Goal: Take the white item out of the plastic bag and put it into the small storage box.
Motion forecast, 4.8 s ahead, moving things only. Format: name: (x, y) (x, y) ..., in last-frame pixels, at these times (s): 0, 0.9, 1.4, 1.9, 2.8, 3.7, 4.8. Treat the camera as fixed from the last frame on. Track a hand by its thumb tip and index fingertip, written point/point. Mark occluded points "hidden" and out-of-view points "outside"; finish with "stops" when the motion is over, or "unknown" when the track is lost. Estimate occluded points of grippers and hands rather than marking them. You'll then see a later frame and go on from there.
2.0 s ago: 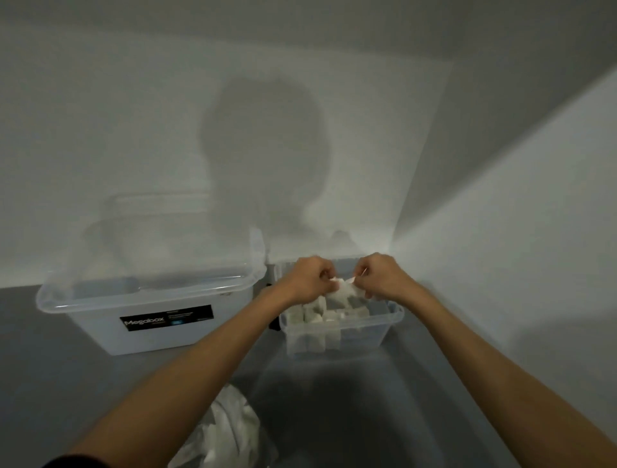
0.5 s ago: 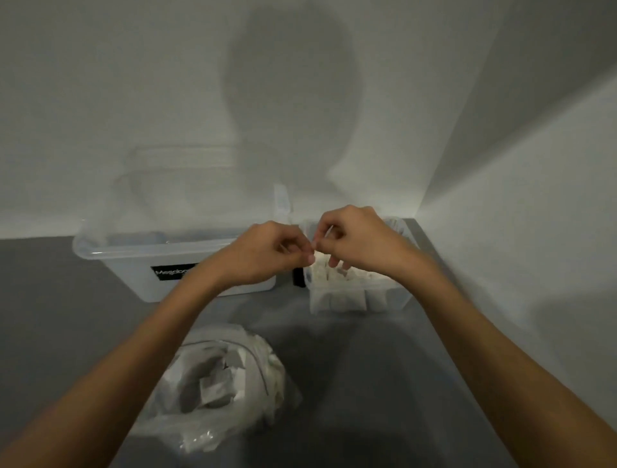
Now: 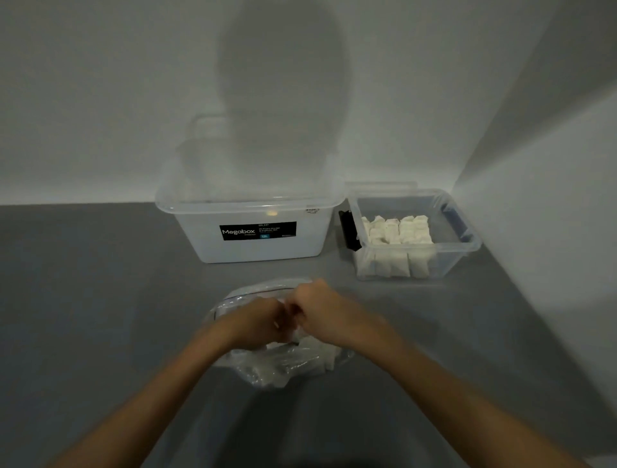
white tea bag: hidden (298, 326) (278, 295) (317, 257) (390, 217) (424, 227) hidden
white tea bag: hidden (287, 327) (265, 278) (268, 280) (361, 220) (405, 210) (419, 203)
white tea bag: hidden hidden (253, 276) (252, 274) hidden (399, 204) (401, 193)
left hand: (290, 336)/(292, 330) (291, 332)/(286, 324) (257, 282)/(258, 277) (259, 271)/(259, 261) (385, 224)/(377, 221) (412, 212)/(413, 206) (420, 200)/(410, 190)
right hand: (295, 311)/(287, 316) (311, 327)/(296, 311) (285, 297)/(283, 290) (313, 277)/(311, 266) (385, 196)/(383, 196) (438, 235)/(428, 229) (418, 192)/(414, 184)

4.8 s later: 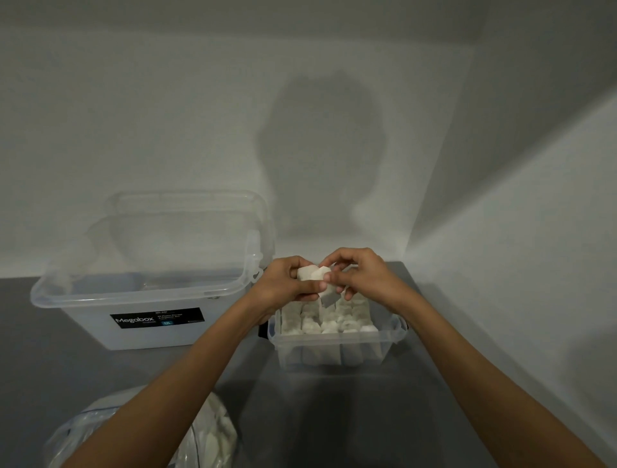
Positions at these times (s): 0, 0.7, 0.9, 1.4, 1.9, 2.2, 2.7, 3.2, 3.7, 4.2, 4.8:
white tea bag: (308, 277) (290, 268) (294, 270) (300, 273) (313, 311) hidden hidden hidden hidden hidden hidden
left hand: (326, 286)/(321, 273) (291, 265)/(291, 262) (291, 264)/(294, 266) (298, 266)/(299, 267) (296, 286)/(298, 281) (292, 292)/(296, 286) (271, 298)/(278, 289) (119, 439)/(126, 446) (156, 432)/(167, 414) (151, 433)/(165, 416) (87, 401)/(100, 406)
right hand: (325, 276)/(321, 268) (304, 327)/(297, 320) (294, 336)/(291, 328) (318, 252)/(311, 260) (321, 314)/(316, 308) (320, 330)/(313, 327) (302, 287)/(296, 285) (121, 412)/(119, 420) (161, 440)/(161, 444) (159, 446)/(166, 433) (140, 420)/(141, 428)

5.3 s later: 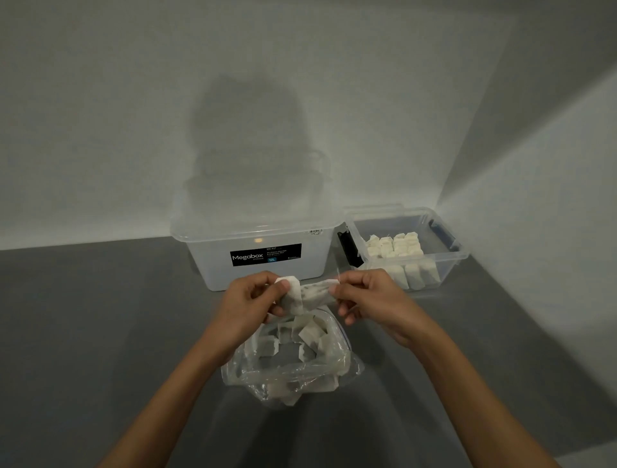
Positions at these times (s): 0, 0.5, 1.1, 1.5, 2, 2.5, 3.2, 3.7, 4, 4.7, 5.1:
white tea bag: (290, 294) (289, 293) (387, 219) (416, 237) hidden hidden hidden hidden hidden hidden hidden
white tea bag: (318, 292) (341, 278) (419, 210) (425, 238) (412, 251) hidden hidden hidden hidden hidden hidden
white tea bag: hidden hidden hidden hidden hidden hidden hidden hidden hidden (248, 278) (266, 283)
white tea bag: hidden hidden hidden hidden hidden hidden hidden hidden hidden (274, 288) (298, 281)
left hand: (284, 281)/(292, 290) (285, 274)/(288, 263) (376, 205)/(385, 206) (407, 231)/(410, 236) (405, 265)/(393, 260) (413, 246)/(405, 245) (322, 258)/(324, 265) (306, 327)/(301, 331) (305, 322)/(299, 335) (257, 287)/(253, 288) (262, 271)/(265, 276)
right hand: (330, 294)/(325, 295) (342, 258)/(339, 260) (436, 195)/(428, 200) (440, 231)/(428, 232) (415, 253)/(405, 247) (432, 224)/(424, 227) (331, 227)/(330, 228) (310, 287)/(296, 296) (309, 302)/(299, 305) (290, 292)/(290, 289) (312, 279)/(311, 274)

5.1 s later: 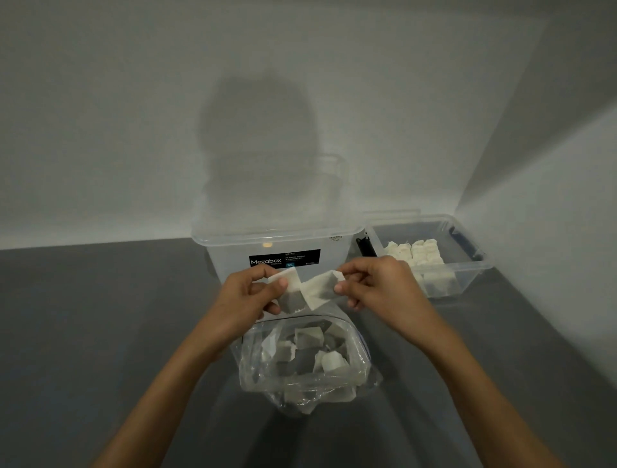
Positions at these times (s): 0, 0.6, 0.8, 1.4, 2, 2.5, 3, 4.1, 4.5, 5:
white tea bag: (288, 290) (289, 269) (298, 271) (299, 288) (332, 256) (427, 212) (428, 238) (403, 249) stops
white tea bag: (322, 290) (291, 307) (294, 302) (320, 295) (368, 240) (454, 206) (438, 235) (416, 245) stops
left hand: (285, 278)/(288, 284) (290, 282)/(300, 276) (299, 296)/(307, 286) (301, 270)/(305, 270) (317, 236)/(329, 242) (421, 196)/(424, 197) (420, 228)/(429, 231) (394, 246)/(393, 240) (398, 240)/(392, 232) (420, 204)/(413, 201)
right hand: (336, 289)/(336, 283) (311, 292)/(306, 292) (309, 285)/(309, 283) (328, 278)/(330, 279) (384, 218)/(377, 221) (472, 191)/(460, 193) (448, 218)/(439, 219) (426, 232)/(418, 235) (423, 234)/(416, 229) (436, 190)/(430, 196)

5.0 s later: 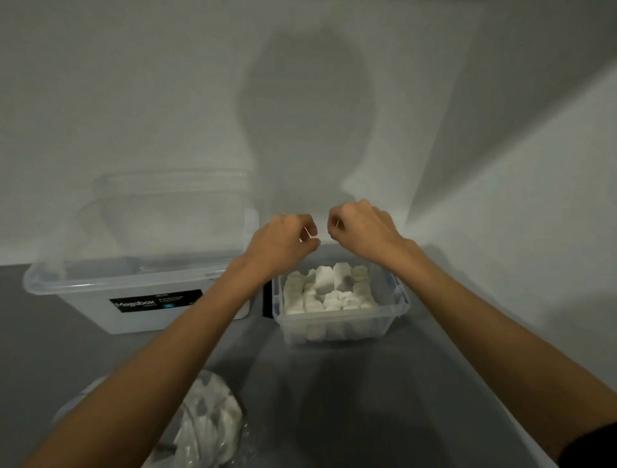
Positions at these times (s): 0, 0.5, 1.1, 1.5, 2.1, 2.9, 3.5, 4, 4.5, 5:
white tea bag: hidden hidden hidden hidden hidden (86, 364) (80, 346) (112, 346) (221, 311) (311, 256)
white tea bag: hidden hidden hidden hidden hidden (151, 358) (94, 371) (132, 350) (242, 315) (351, 260)
left hand: (317, 238)/(313, 232) (140, 368)/(138, 378) (155, 410)/(163, 401) (156, 409)/(165, 402) (118, 411)/(126, 416) (72, 348)/(76, 337) (60, 363)/(92, 328) (124, 337)/(128, 333) (232, 296)/(242, 288) (314, 242)/(314, 240)
right hand: (337, 221)/(334, 226) (146, 336)/(149, 340) (174, 418)/(179, 413) (165, 419)/(175, 408) (159, 428)/(169, 409) (156, 363)/(145, 361) (44, 426)/(57, 400) (194, 324)/(190, 321) (239, 286)/(236, 275) (358, 239)/(347, 245)

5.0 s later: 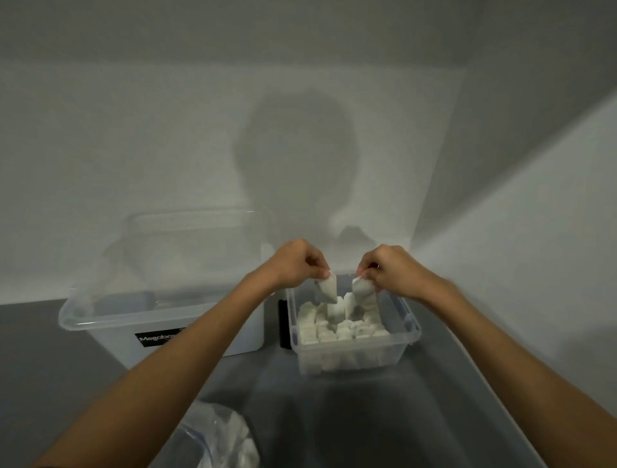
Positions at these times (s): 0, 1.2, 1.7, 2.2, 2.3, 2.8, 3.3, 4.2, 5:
white tea bag: (326, 288) (311, 306) (309, 309) (303, 309) (303, 309) (303, 309) (303, 309) hidden hidden
white tea bag: (363, 290) (321, 307) stops
small bunch of white tea bags: hidden hidden hidden hidden hidden hidden hidden (123, 439) (150, 427)
left hand: (328, 274)/(329, 272) (300, 297)/(300, 289) (304, 296)/(302, 286) (308, 274)/(309, 265) (300, 286)/(303, 280) (143, 447)/(149, 455) outside (108, 451)/(106, 444) (154, 399)/(151, 396)
right hand: (369, 270)/(359, 276) (331, 294)/(327, 293) (329, 295)/(326, 289) (339, 250)/(334, 251) (325, 257)/(319, 258) (180, 395)/(170, 396) (183, 467)/(185, 458) (168, 430)/(154, 423) (166, 409)/(162, 397)

